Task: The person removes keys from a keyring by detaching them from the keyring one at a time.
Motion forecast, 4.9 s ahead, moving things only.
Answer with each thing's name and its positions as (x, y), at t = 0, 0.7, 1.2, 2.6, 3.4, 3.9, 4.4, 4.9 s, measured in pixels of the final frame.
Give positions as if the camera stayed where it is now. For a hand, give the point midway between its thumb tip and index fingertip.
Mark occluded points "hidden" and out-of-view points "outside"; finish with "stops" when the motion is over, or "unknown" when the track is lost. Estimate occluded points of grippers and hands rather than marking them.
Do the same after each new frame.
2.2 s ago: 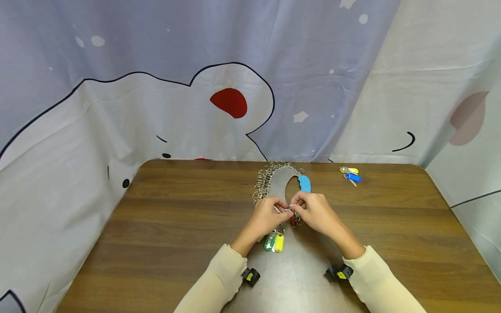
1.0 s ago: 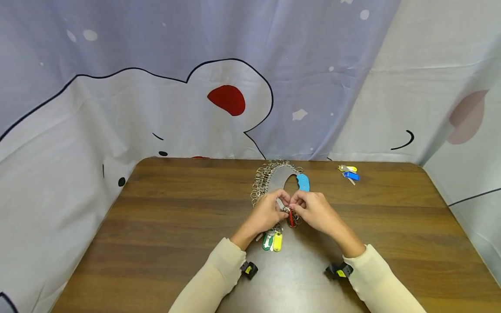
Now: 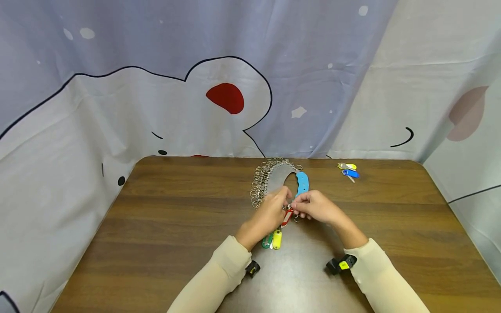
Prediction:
key with red tag: (288, 216) (289, 217) (288, 216) (292, 217) (297, 215) (293, 203) stops
right hand: (289, 207) (289, 209) (288, 208) (285, 204) (285, 206) (288, 202) (286, 199) (286, 196)

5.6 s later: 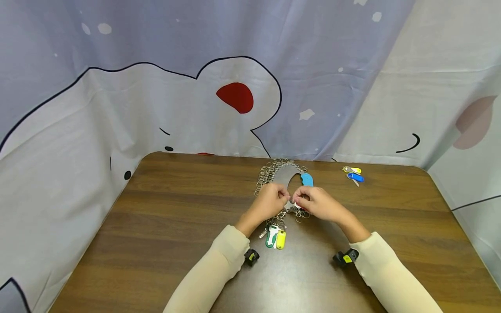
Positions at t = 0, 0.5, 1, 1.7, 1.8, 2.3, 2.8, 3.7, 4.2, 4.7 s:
left hand: (285, 198) (290, 209) (289, 203) (282, 201) (283, 200) (286, 199) (286, 199) (288, 197) (287, 201) (287, 201)

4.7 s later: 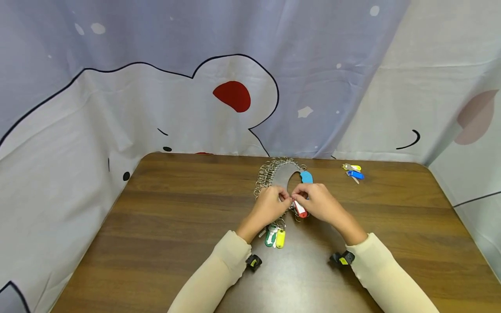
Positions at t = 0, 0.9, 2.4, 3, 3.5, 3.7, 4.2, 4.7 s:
key with red tag: (300, 209) (300, 209) (309, 187) (320, 177) (345, 172) (355, 175) (369, 181) (368, 181)
left hand: (286, 200) (285, 204) (291, 219) (292, 220) unknown
right hand: (289, 196) (290, 196) (303, 179) (320, 164) (346, 162) (355, 163) (370, 171) (362, 175)

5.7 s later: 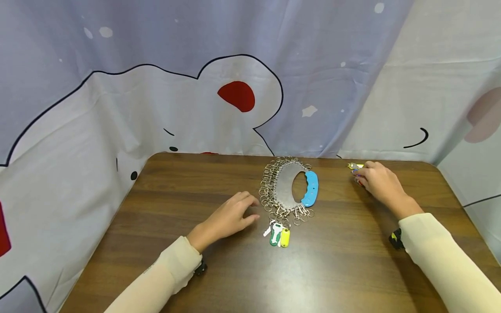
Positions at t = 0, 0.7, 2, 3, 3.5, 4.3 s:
key with red tag: (358, 179) (368, 184) stops
key with yellow tag: (285, 237) (285, 237) (292, 236) (289, 224) (290, 222) (288, 220)
left hand: (256, 210) (263, 209) (282, 214) (284, 209) stops
right hand: (349, 176) (301, 200) (288, 220) (287, 214) (288, 210) (285, 209)

